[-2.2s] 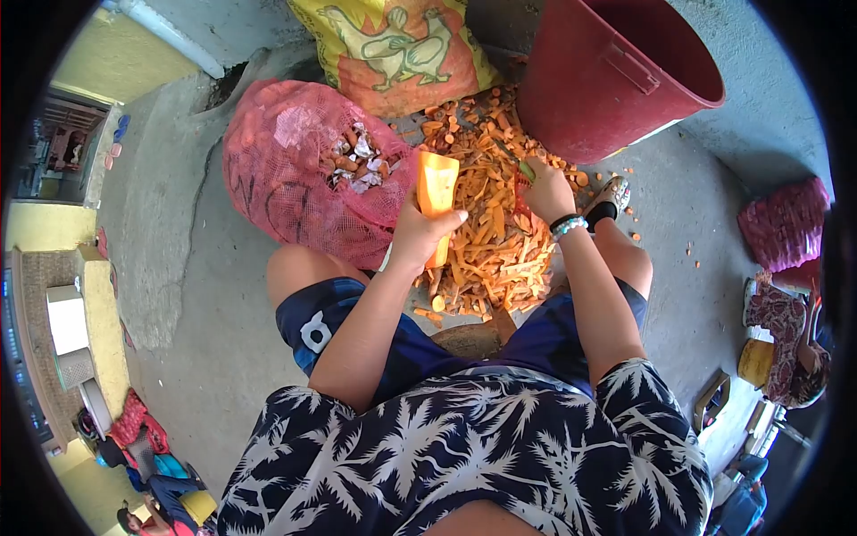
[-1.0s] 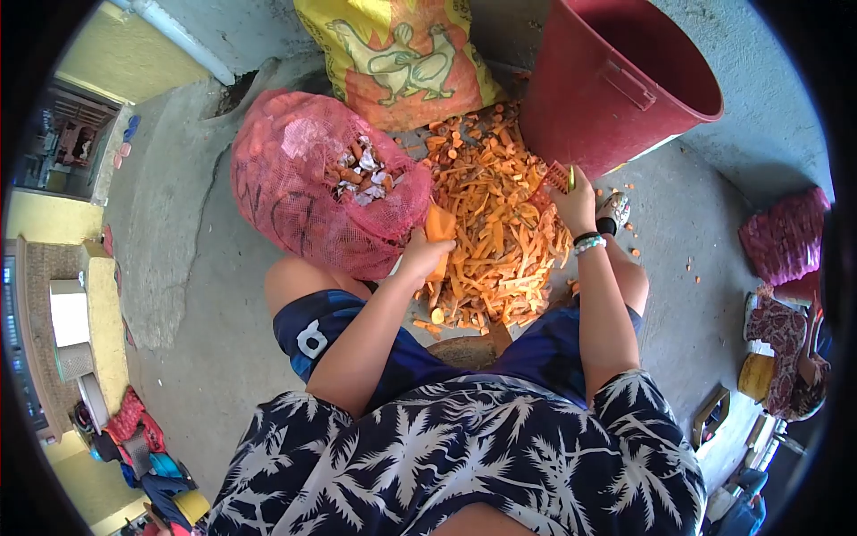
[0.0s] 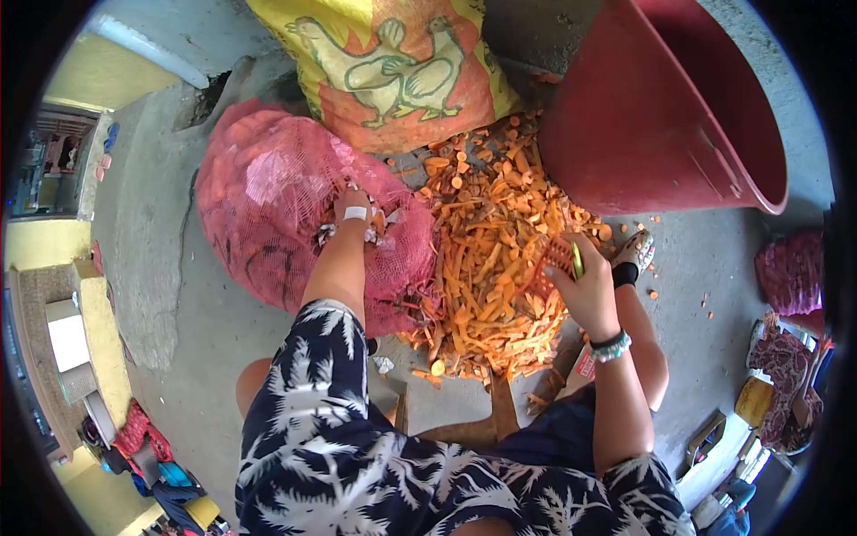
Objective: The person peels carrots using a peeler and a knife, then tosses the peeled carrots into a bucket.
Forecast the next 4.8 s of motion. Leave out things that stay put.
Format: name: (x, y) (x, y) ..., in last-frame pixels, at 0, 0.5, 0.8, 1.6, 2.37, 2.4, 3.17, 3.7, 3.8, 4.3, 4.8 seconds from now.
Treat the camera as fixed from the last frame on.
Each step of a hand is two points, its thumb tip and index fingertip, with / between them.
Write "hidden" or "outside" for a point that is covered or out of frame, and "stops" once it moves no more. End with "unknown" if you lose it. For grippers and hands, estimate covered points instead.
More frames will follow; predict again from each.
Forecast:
tapered orange carrot: hidden hidden (385, 198) (432, 364) (461, 362) (461, 365) (406, 340) (414, 333) (427, 334) (462, 374) (456, 364)
orange plastic peeler: (550, 265) (541, 256) (547, 271) (526, 394) (518, 389) (518, 388) (516, 336) (488, 361) (480, 374) (487, 374) (497, 399)
knife with yellow-green handle: (576, 257) (568, 247) (566, 255) (560, 379) (538, 372) (538, 370) (531, 309) (515, 339) (508, 354) (510, 356) (513, 379)
left hand: (363, 199)/(359, 200) (380, 188)/(380, 187) (386, 210)/(380, 188) (382, 389)/(432, 374) (447, 403)/(440, 366) (447, 404)/(439, 368) (422, 374)/(421, 319) (418, 342)/(413, 316) (414, 347)/(418, 321) (458, 402)/(466, 358) (473, 388)/(460, 350)
right hand: (554, 268)/(567, 238) (544, 256)/(554, 228) (551, 272)/(561, 239) (521, 410)/(534, 355) (515, 397)/(519, 360) (516, 395)/(519, 360) (513, 343)/(531, 300) (485, 371)/(492, 338) (476, 383)/(480, 350) (484, 388)/(488, 349) (500, 401)/(500, 370)

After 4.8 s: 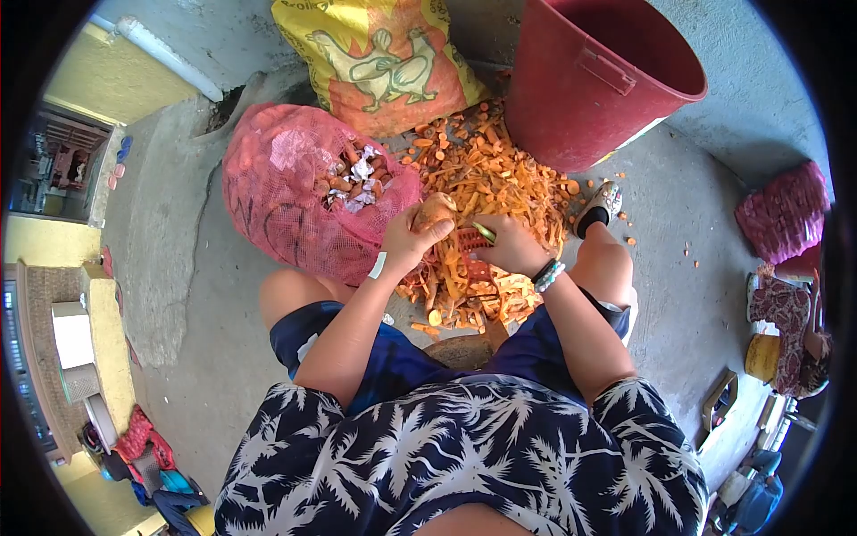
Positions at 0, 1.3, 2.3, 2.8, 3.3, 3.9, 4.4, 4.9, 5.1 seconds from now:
tapered orange carrot: (434, 216) (416, 211) (436, 223) (415, 192) (419, 170) (453, 180) (416, 167) stops
orange plastic peeler: (473, 252) (499, 227) (503, 129) (463, 186) (475, 146) (493, 109) (460, 146) (493, 106) (459, 142)
knife with yellow-green handle: (482, 230) (505, 206) (533, 128) (509, 186) (517, 148) (529, 106) (504, 140) (529, 106) (500, 138)
left hand: (447, 224)/(438, 215) (432, 219)/(417, 205) (424, 208)/(447, 214) (397, 180)/(424, 178) (404, 154)/(428, 153) (437, 153)/(458, 156) (400, 156)/(422, 146) stops
right hand: (475, 253)/(470, 225) (500, 225)/(505, 207) (505, 124)/(515, 113) (467, 185)/(487, 161) (481, 145)/(494, 131) (497, 106)/(507, 95) (466, 141)/(477, 126) (496, 103)/(507, 92) (463, 138)/(476, 122)

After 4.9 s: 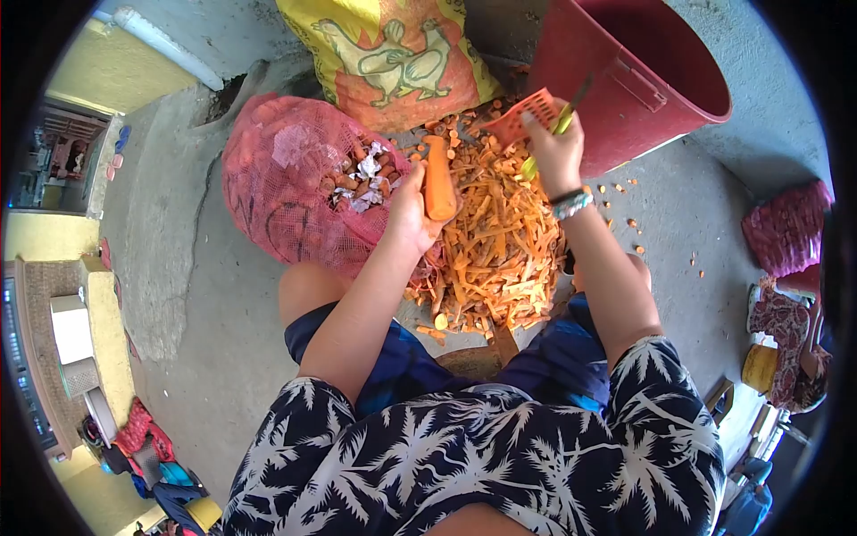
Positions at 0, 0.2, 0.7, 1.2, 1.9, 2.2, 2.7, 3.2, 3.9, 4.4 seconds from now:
tapered orange carrot: (438, 180) (437, 179) (448, 190) (455, 204) (456, 201) (442, 187) (456, 203) (432, 187) (460, 200) (452, 199)
orange plastic peeler: (522, 118) (486, 159) (537, 115) (491, 148) (495, 146) (517, 129) (498, 148) (494, 164) (531, 109) (547, 113)
knife with yellow-green handle: (561, 122) (531, 158) (576, 122) (532, 143) (538, 144) (557, 136) (537, 147) (536, 169) (566, 112) (582, 124)
left hand: (417, 163)/(443, 165) (419, 164)/(443, 161) (433, 171)/(461, 178) (436, 178)/(457, 184) (441, 178)/(461, 180) (433, 173)/(453, 170) (433, 179)/(454, 181) (426, 174)/(445, 175) (425, 165)/(463, 178) (441, 176)/(463, 193)
right hand: (526, 115)/(538, 104) (491, 156)/(506, 138) (544, 109)/(557, 101) (497, 142)/(510, 125) (501, 142)/(515, 123) (521, 126)/(536, 117) (503, 144)/(516, 126) (500, 160)/(511, 152) (536, 101)/(548, 92) (553, 111)/(566, 104)

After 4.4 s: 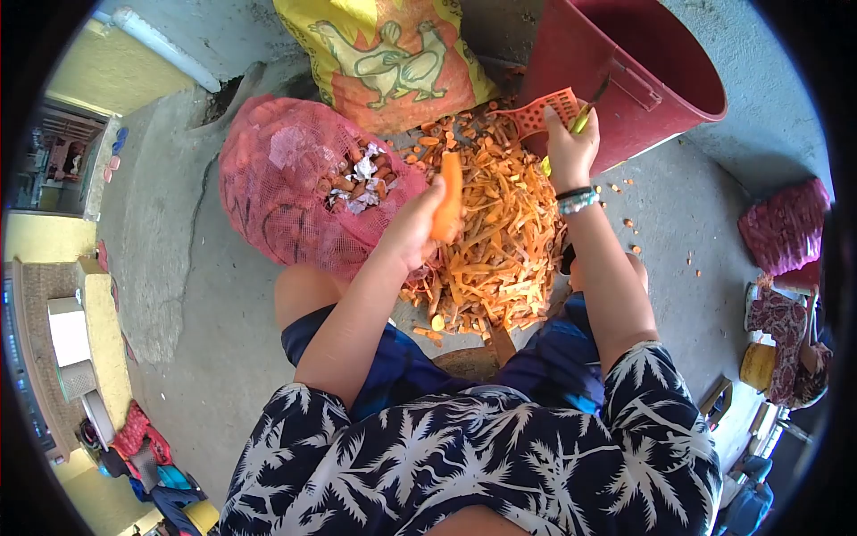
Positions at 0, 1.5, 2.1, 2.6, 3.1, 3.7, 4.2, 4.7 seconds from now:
tapered orange carrot: (449, 198) (447, 202) (426, 225) (710, 3) hidden hidden hidden hidden
long orange carrot: hidden hidden hidden hidden hidden hidden (401, 168) (439, 191)
orange plastic peeler: (542, 113) (525, 120) (594, 113) (592, 104) (541, 109) (532, 116) (531, 124) (496, 226)
knife with yellow-green handle: (577, 123) (567, 128) (626, 143) (613, 137) (567, 120) (554, 116) (564, 132) (494, 203)
left hand: (437, 175)/(460, 192) (433, 186)/(452, 186) (423, 206)/(433, 210) (522, 150)/(502, 108) (375, 165)/(367, 164) (334, 157)/(334, 162) (405, 180)/(405, 164) (473, 207)/(453, 193)
right hand: (549, 110)/(562, 103) (530, 115)/(544, 104) (610, 109)/(619, 109) (606, 108)/(603, 109) (551, 105)/(558, 106) (542, 106)/(544, 103) (543, 117)/(549, 118) (502, 216)/(499, 198)

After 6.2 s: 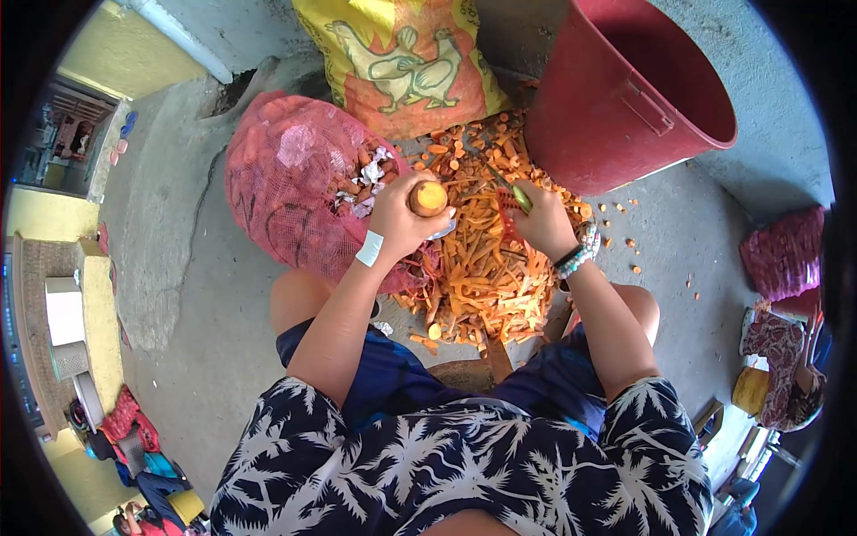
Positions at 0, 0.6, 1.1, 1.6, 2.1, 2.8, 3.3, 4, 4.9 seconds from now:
long orange carrot: (428, 200) (440, 210) (460, 226) (433, 203) (458, 250) (443, 222) (455, 173) (461, 186) (447, 189)
orange plastic peeler: (508, 214) (500, 229) (507, 240) (521, 231) (500, 249) (513, 228) (527, 211) (511, 223) (523, 188)
knife with yellow-green handle: (513, 192) (499, 207) (498, 201) (513, 204) (496, 223) (520, 203) (535, 184) (522, 186) (550, 183)
left hand: (451, 213)/(432, 183) (452, 227)/(437, 197) (457, 235)/(447, 211) (451, 223)/(434, 189) (452, 268)/(479, 186) (445, 235)/(447, 176) (416, 172)/(424, 175) (452, 217)/(452, 198) (433, 196)/(456, 186)
right hand: (516, 212)/(513, 190) (504, 219)/(497, 204) (498, 218)/(492, 206) (519, 215)/(516, 208) (502, 249)/(487, 227) (517, 233)/(500, 215) (531, 202)/(530, 186) (503, 206)/(501, 194) (525, 188)/(537, 174)

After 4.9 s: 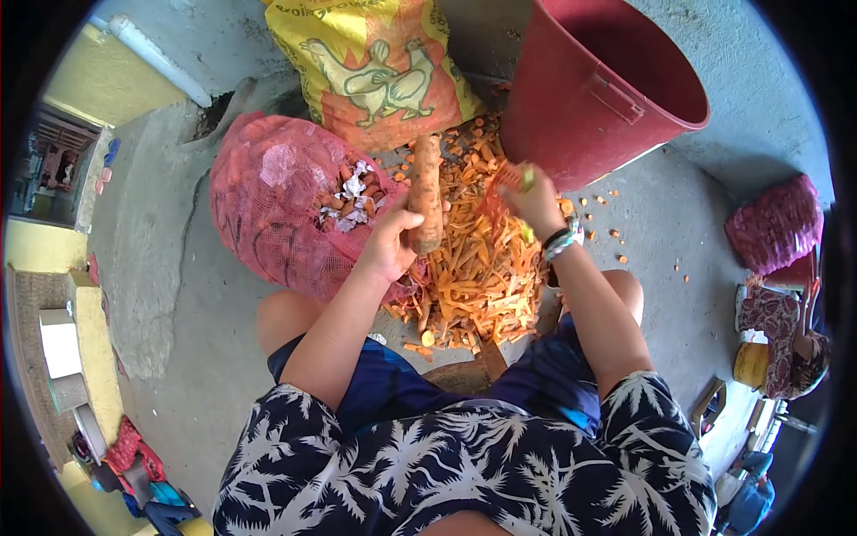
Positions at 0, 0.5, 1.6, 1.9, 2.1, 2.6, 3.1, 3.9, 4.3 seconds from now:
long orange carrot: (426, 194) (423, 191) (429, 192) (427, 188) (449, 211) (418, 186) (418, 186) (417, 182) (438, 203)
orange plastic peeler: (501, 188) (469, 181) (513, 136) (470, 174) (520, 126) (466, 175) (473, 163) (472, 175) (532, 117)
knife with yellow-green handle: (526, 181) (510, 177) (550, 143) (512, 168) (551, 131) (507, 173) (517, 162) (515, 174) (565, 126)
left hand: (413, 202)/(434, 191) (403, 178)/(431, 178) (412, 175)/(437, 180) (410, 175)/(432, 174) (428, 199)/(452, 206) (401, 174)/(420, 175) (404, 172)/(428, 171) (404, 175)/(427, 172) (422, 190)/(446, 198)
right hand: (502, 188)/(513, 173) (473, 182)/(484, 159) (516, 136)/(528, 128) (474, 178)/(481, 153) (521, 125)/(534, 113) (471, 178)/(481, 153) (477, 163)/(487, 144) (474, 178)/(484, 157) (535, 112)/(548, 105)

